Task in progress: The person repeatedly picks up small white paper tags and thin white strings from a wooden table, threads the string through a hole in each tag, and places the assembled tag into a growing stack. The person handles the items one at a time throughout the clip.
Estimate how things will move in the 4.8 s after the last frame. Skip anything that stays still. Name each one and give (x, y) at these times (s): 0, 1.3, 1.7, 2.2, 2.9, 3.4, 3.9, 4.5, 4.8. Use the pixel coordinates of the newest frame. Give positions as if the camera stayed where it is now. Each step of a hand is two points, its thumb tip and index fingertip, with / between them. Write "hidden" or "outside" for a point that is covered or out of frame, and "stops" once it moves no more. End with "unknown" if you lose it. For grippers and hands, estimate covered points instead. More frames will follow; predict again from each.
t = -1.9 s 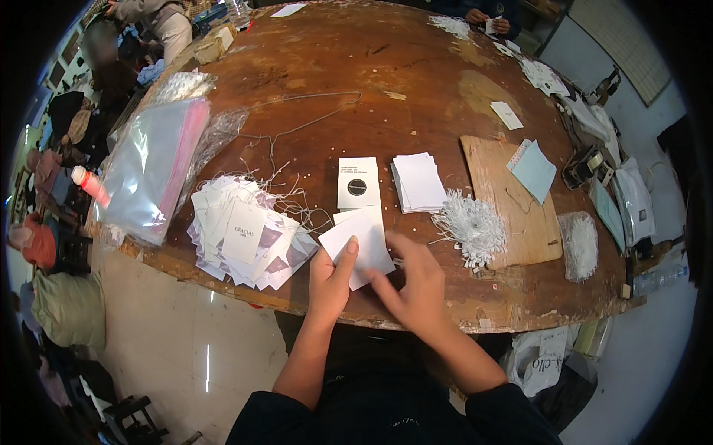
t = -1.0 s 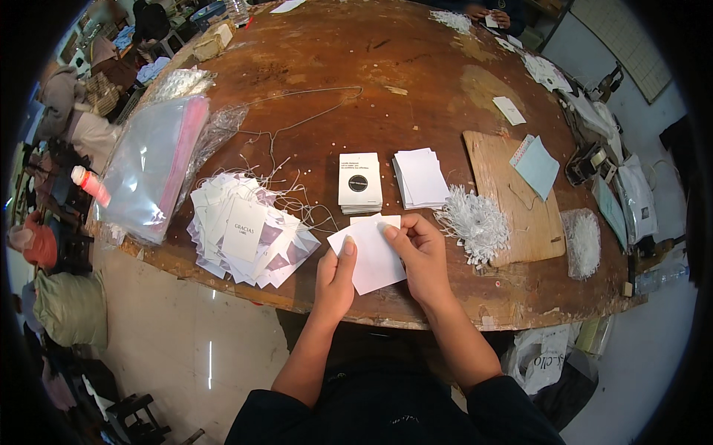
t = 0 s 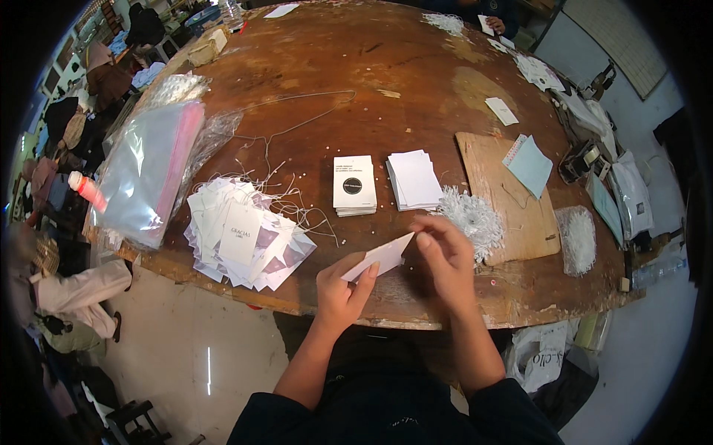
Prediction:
cream printed paper tag: (388, 249) (396, 249) (361, 228) (369, 234) (376, 243) (366, 251) (237, 222) (246, 231) (246, 231)
white and lilac paper tag: (374, 261) (383, 269) (354, 253) (362, 255) (364, 256) (363, 268) (265, 241) (271, 237) (271, 237)
thin white string: hidden hidden (420, 225) (384, 233) hidden hidden hidden hidden hidden
cream printed paper tag: (353, 181) (353, 181) (353, 181) (353, 181) (353, 181) (353, 181) (353, 182) (353, 182) (359, 239)
left hand: (374, 264)/(370, 252) (376, 262)/(383, 246) (349, 245)/(348, 233) (364, 254)/(361, 244) (370, 257)/(365, 245) (374, 274)/(385, 265) (273, 235)/(255, 220) (345, 241)/(333, 221) (353, 237)/(353, 222)
right hand: (418, 235)/(418, 222) (391, 243)/(384, 234) (464, 220)/(464, 240) (388, 236)/(391, 232) (387, 235)/(391, 232) (390, 234)/(390, 243) (351, 210)/(358, 167) (352, 217)/(356, 174) (379, 237)/(387, 193)

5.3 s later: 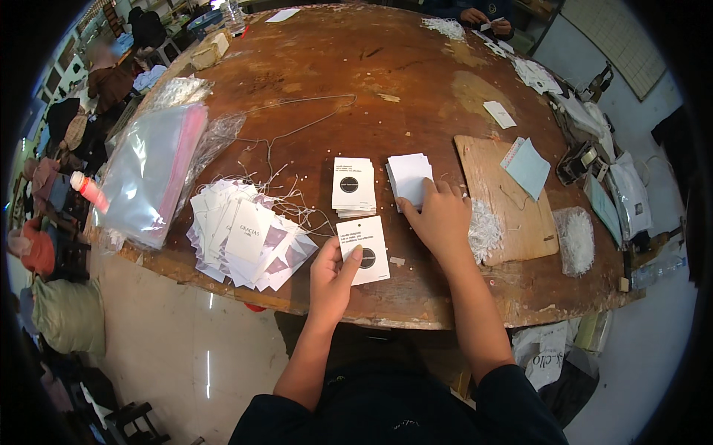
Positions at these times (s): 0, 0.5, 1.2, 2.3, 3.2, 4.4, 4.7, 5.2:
cream printed paper tag: (363, 250) (365, 250) (357, 224) (376, 236) (376, 238) (389, 253) (387, 261) (398, 265)
white and lilac paper tag: (411, 179) (414, 177) (360, 247) (374, 252) (375, 263) (382, 275) (386, 285) (381, 286)
thin white string: hidden hidden hidden hidden hidden (432, 227) (425, 244) (416, 250)
left hand: (359, 247)/(359, 237) (359, 248)/(361, 236) (333, 235)/(351, 224) (352, 244)/(365, 238) (363, 251)/(362, 237) (369, 259)/(370, 247) (373, 268)/(381, 255) (374, 269)/(381, 257)
right hand: (401, 204)/(428, 192) (408, 197)/(431, 196) (361, 295)/(377, 256) (385, 230)/(379, 232) (384, 232)/(379, 238) (434, 214)/(432, 216) (388, 261)/(380, 244) (394, 258)/(390, 225)

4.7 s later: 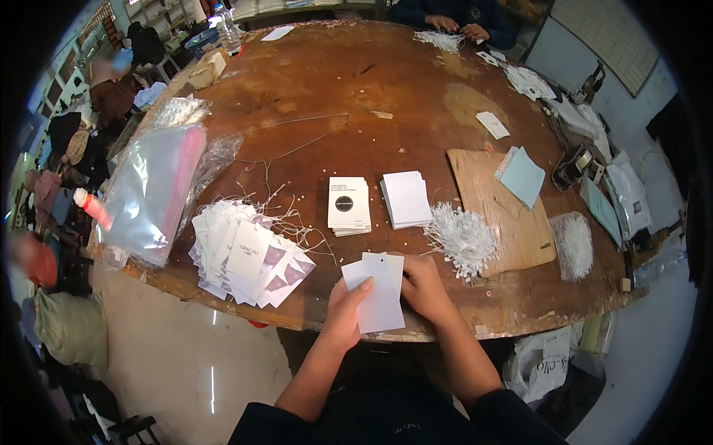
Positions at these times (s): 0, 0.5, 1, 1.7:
cream printed paper tag: (382, 273) (393, 276) (376, 260) (366, 251)
white and lilac paper tag: (374, 295) (376, 298) (366, 285) (360, 276)
thin white string: (420, 255) (411, 261) (401, 268) (377, 247)
left hand: (369, 280)/(377, 267) (370, 281)/(377, 269) (352, 267)/(362, 250) (356, 267)/(352, 253)
right hand: (384, 273)/(376, 257) (390, 270)/(385, 238) (389, 271)/(389, 269) (388, 248)/(387, 245)

